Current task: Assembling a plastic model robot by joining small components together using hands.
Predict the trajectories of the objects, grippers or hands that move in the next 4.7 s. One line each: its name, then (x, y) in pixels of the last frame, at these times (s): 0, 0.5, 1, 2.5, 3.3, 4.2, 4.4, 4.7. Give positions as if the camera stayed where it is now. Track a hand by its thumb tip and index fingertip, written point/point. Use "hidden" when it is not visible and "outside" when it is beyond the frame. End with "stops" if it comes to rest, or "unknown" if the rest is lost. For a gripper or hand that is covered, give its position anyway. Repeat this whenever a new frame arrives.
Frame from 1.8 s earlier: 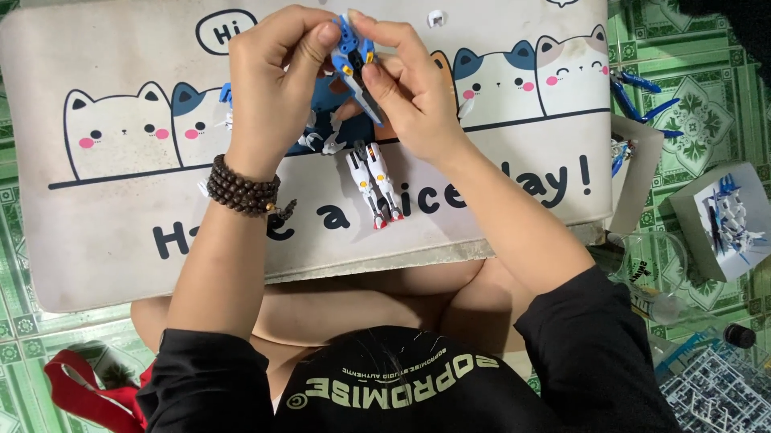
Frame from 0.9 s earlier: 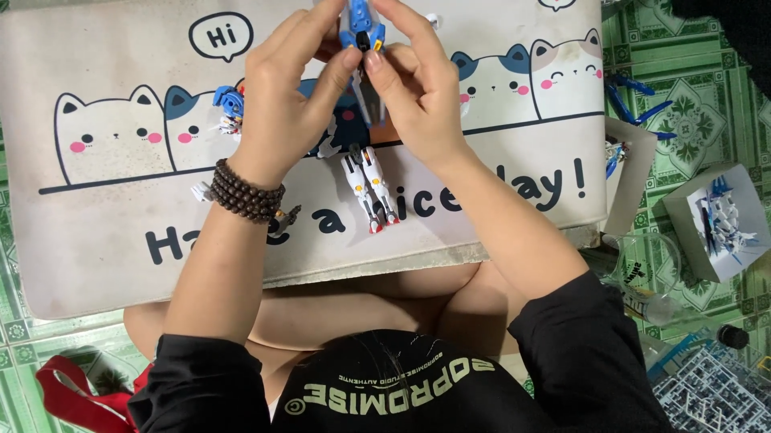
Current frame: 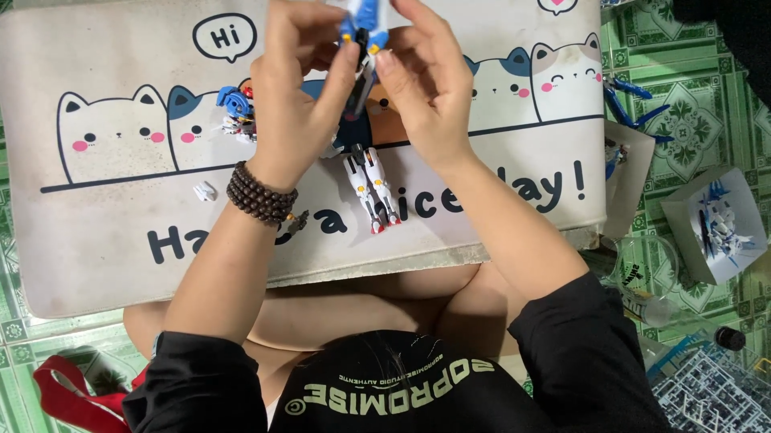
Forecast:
blue and white model shield assembly: (364, 38) (380, 48) (391, 42) (371, 33) (374, 43) (378, 22) (380, 24) (371, 34)
small blue and yellow armor piece: (378, 45) (391, 63) (405, 53) hidden hidden hidden hidden hidden
left hand: (356, 47)/(339, 19) (367, 55)/(357, 42) (364, 51)/(354, 54) (365, 53)/(378, 35) (361, 51)/(354, 48) (348, 36)/(344, 22) (351, 33)/(354, 26) (349, 32)/(354, 22)
right hand: (382, 60)/(392, 10) (378, 65)/(382, 22) (386, 60)/(400, 10) (368, 74)/(383, 18) (383, 63)/(379, 30) (389, 44)/(399, 25) (382, 52)/(399, 11) (372, 63)/(382, 18)

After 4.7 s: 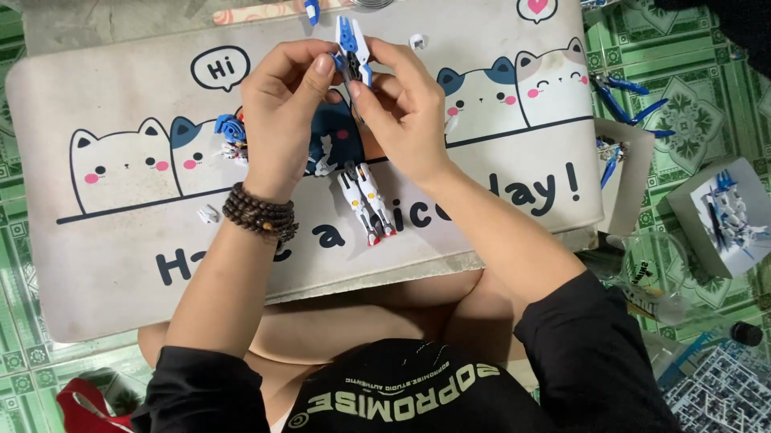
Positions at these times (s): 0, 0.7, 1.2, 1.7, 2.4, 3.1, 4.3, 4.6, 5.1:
blue and white model shield assembly: (352, 60) (345, 69) (347, 63) (350, 56) (334, 52) (337, 46) (339, 52) (336, 67) (337, 72)
left hand: (329, 60)/(334, 50) (326, 62)/(332, 63) (328, 69)/(332, 61) (350, 67)/(339, 45) (312, 60)/(322, 52) (325, 65)/(323, 65) (322, 60)/(319, 68) (310, 55)/(316, 66) (322, 68)/(324, 75)
right hand: (355, 86)/(361, 44) (350, 94)/(348, 52) (354, 94)/(357, 60) (353, 83)/(356, 42) (348, 83)/(347, 45) (362, 84)/(361, 64) (358, 90)/(361, 57) (400, 44)/(396, 28) (582, 144)/(571, 139)

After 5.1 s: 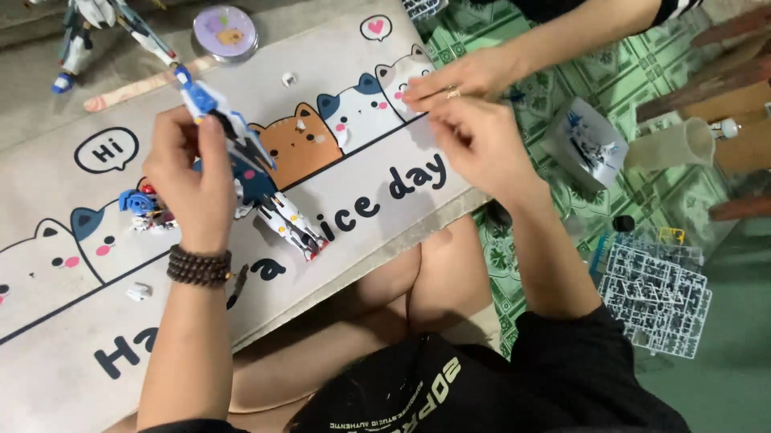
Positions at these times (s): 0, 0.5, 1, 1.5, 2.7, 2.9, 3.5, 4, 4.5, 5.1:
blue and white model shield assembly: (224, 123) (207, 126) (206, 119) (230, 123) (228, 126) (227, 123) (250, 142) (239, 131) (237, 114) (244, 121)
small blue and yellow armor piece: hidden hidden (254, 93) (243, 113) (240, 115) (240, 116) (248, 126) (240, 116) (246, 103) (252, 108)
left hand: (209, 122)/(213, 128) (200, 127)/(206, 132) (195, 125)/(191, 132) (238, 132)/(237, 114) (233, 134)/(236, 119) (230, 132)/(233, 136) (236, 135)/(234, 150) (215, 127)/(238, 135) (237, 125)/(222, 102) (236, 129)/(226, 101)
right hand: (437, 122)/(428, 120) (409, 104)/(410, 94) (252, 98)/(248, 82) (245, 116)/(243, 109) (248, 118)/(238, 109) (247, 118)/(238, 114) (248, 127)/(240, 119) (246, 116)/(235, 110) (249, 110)/(239, 112) (251, 115)/(235, 100)

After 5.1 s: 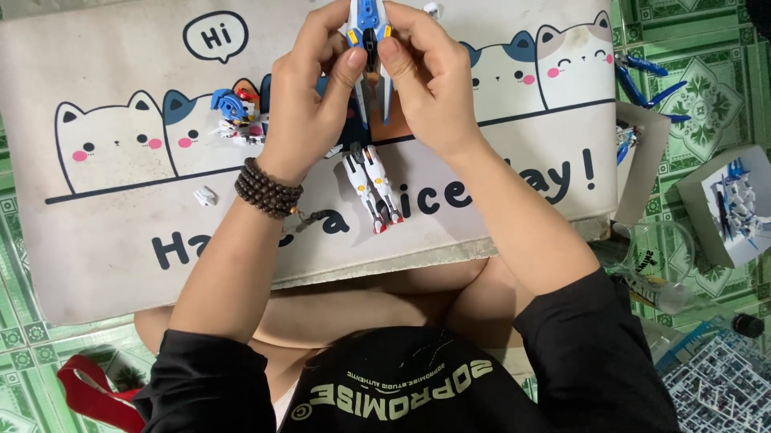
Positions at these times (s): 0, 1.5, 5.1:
blue and white model shield assembly: (370, 46) hidden outside
white model robot legs with red feet: (372, 188) (372, 188) (471, 82)
left hand: (358, 53)/(357, 11) (194, 215)/(184, 178) (489, 136)/(466, 112)

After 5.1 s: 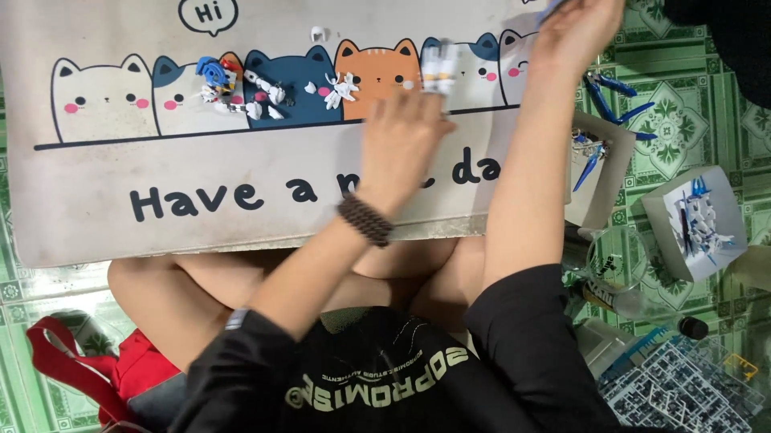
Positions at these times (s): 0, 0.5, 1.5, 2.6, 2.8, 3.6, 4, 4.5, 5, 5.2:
blue and white model shield assembly: (554, 10) (507, 3) outside (311, 4) (304, 35) (305, 53) (306, 41) (302, 40) (307, 30) (309, 33)
small white armor plate: (178, 147) (178, 147) (315, 4) (312, 19) (300, 10) (306, 29) (311, 14) (302, 6) (298, 4) hidden
left hand: (455, 125)/(435, 100) (453, 127)/(431, 106) outside outside/(281, 24) outside/(282, 12) outside/(260, 13) (287, 198)/(327, 163) unknown
right hand: outside outside outside (333, 1)/outside (331, 11)/outside (307, 17)/(289, 18) (306, 17)/(294, 1) (306, 26)/(294, 4) (308, 19)/outside (311, 15)/outside

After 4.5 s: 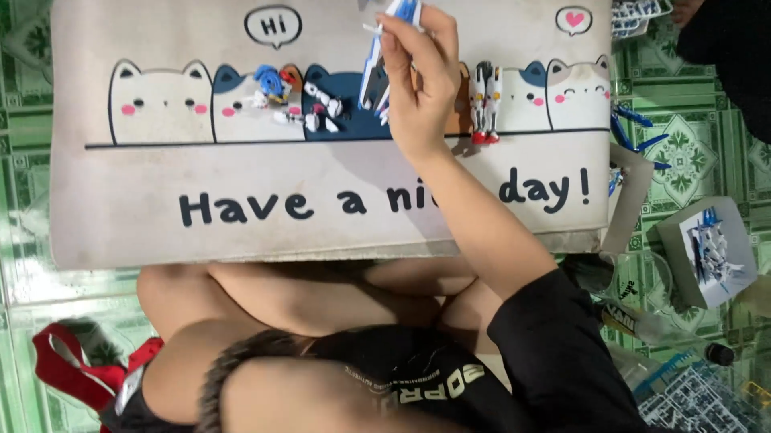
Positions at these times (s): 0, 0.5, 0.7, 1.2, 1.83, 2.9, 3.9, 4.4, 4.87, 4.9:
blue and white model shield assembly: (385, 58) (392, 49) (393, 52) (428, 18) (377, 39) (391, 6) (386, 12) (382, 15) stops
right hand: (391, 45)/(383, 24) (395, 39)/(388, 16) (397, 35)/(391, 18) (434, 25)/(432, 17) (389, 41)/(398, 5) (388, 41)/outside (384, 41)/outside (382, 44)/outside stops

